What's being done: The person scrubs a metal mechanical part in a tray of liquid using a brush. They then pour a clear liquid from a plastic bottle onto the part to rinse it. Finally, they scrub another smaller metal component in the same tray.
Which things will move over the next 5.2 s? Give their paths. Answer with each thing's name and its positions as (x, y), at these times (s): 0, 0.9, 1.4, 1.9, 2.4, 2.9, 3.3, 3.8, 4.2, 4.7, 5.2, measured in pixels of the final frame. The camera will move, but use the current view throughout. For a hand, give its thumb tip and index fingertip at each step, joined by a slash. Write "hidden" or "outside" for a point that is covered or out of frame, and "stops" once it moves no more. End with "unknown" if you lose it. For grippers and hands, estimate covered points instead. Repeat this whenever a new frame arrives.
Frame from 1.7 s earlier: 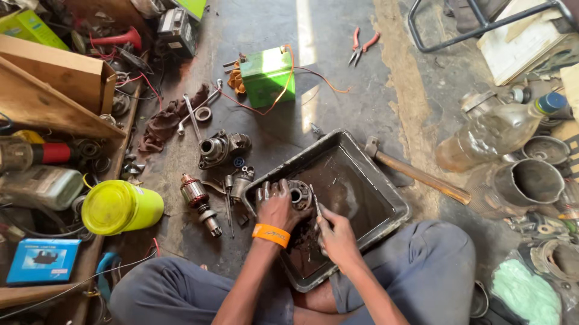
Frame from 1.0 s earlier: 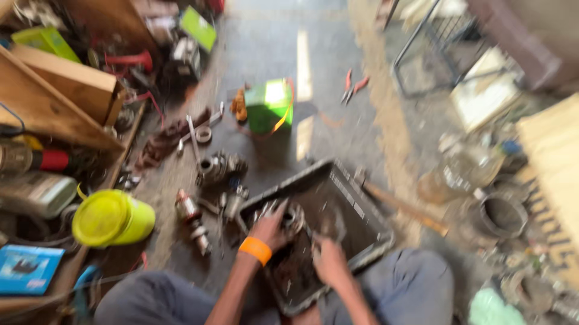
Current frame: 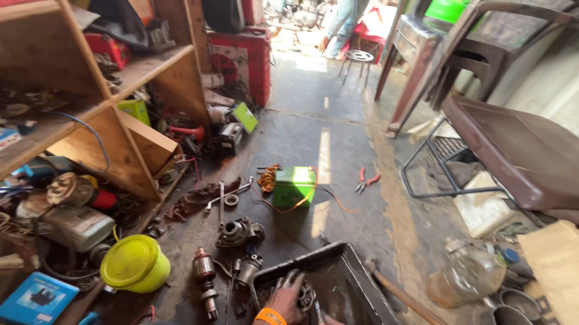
cylindrical metal motor housing: (304, 296) (298, 287) (298, 287) (301, 290) (299, 291) (297, 288) (298, 284) (300, 285) stops
left hand: (300, 307)/(300, 269) (305, 303)/(296, 268) (301, 300)/(297, 267) (306, 296)/(293, 266) (294, 304)/(305, 268) (286, 305)/(292, 264) (289, 303)/(297, 269) (306, 301)/(291, 264) (294, 307)/(300, 269) (297, 309)/(298, 270) (289, 302)/(299, 267)
right hand: (313, 302)/(310, 294) (320, 321)/(318, 309) (312, 315)/(303, 317) (314, 316)/(307, 312) (314, 322)/(305, 313) (320, 317)/(316, 309) (309, 318)/(302, 320) (311, 317)/(307, 312) (313, 318)/(311, 316) (314, 316)/(308, 313) (309, 320)/(303, 324)

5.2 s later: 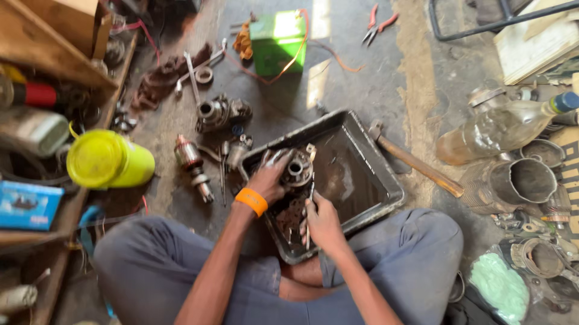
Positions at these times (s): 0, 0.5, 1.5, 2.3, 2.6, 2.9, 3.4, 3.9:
cylindrical metal motor housing: (297, 171) (299, 169) (299, 165) (303, 168) (300, 165) (294, 184) (296, 174) (295, 174)
small scrubbing brush: (311, 193) (309, 196) (313, 193) (318, 180) (313, 181) (311, 194) (311, 191) (310, 184)
left hand: (285, 186)/(293, 149) (286, 188)/(288, 149) (292, 187)/(286, 145) (283, 178)/(301, 144) (299, 177)/(299, 146) (282, 196)/(292, 165) (290, 185)/(290, 175) (289, 182)/(283, 150)
right hand: (306, 202)/(301, 205) (303, 202)/(300, 206) (307, 199)/(301, 195) (308, 176)/(306, 177) (309, 180)/(307, 182) (310, 204)/(305, 203) (310, 198)/(303, 189) (306, 193)/(299, 190)

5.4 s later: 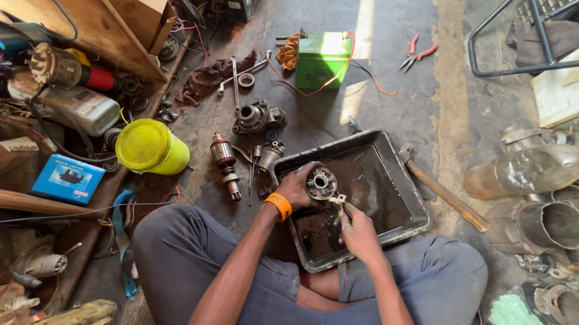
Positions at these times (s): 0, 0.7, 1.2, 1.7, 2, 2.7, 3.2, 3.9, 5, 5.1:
cylindrical metal motor housing: (320, 183) (322, 176) (322, 176) (323, 178) (329, 183) (319, 175) stops
small scrubbing brush: (342, 209) (334, 215) (332, 207) (329, 217) (335, 220) (326, 211) (319, 200) (321, 212) (319, 209) (308, 205)
left hand: (323, 205)/(316, 158) (310, 158)/(315, 172) (309, 162)/(314, 176) (314, 162)/(305, 177) (320, 163)/(312, 176) (308, 158)/(309, 171) (308, 159)/(310, 174) (312, 161)/(304, 174) (309, 160)/(312, 170) (316, 167)/(320, 177)
right hand: (340, 212)/(336, 206) (335, 221)/(340, 213) (346, 223)/(345, 208) (324, 218)/(324, 214) (326, 218)/(326, 211) (334, 231)/(335, 219) (319, 211)/(317, 204) (327, 231)/(327, 214) (315, 216)/(317, 210) (316, 218)/(317, 212)

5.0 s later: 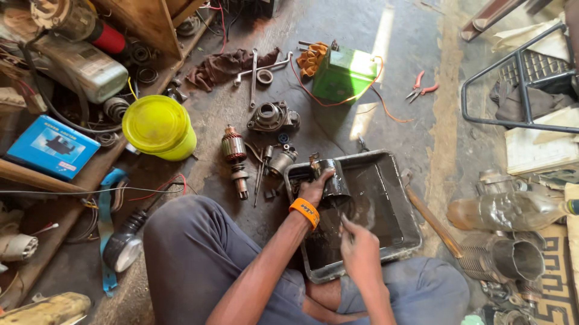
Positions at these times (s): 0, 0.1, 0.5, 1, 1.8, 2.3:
small scrubbing brush: (343, 219) (331, 213) (337, 223) (333, 215) (338, 210) (340, 218)
left hand: (331, 168)/(325, 178) (335, 176)/(331, 186) (332, 171)/(329, 181) (333, 173)/(327, 183) (332, 172)/(323, 181) (337, 170)/(337, 170)

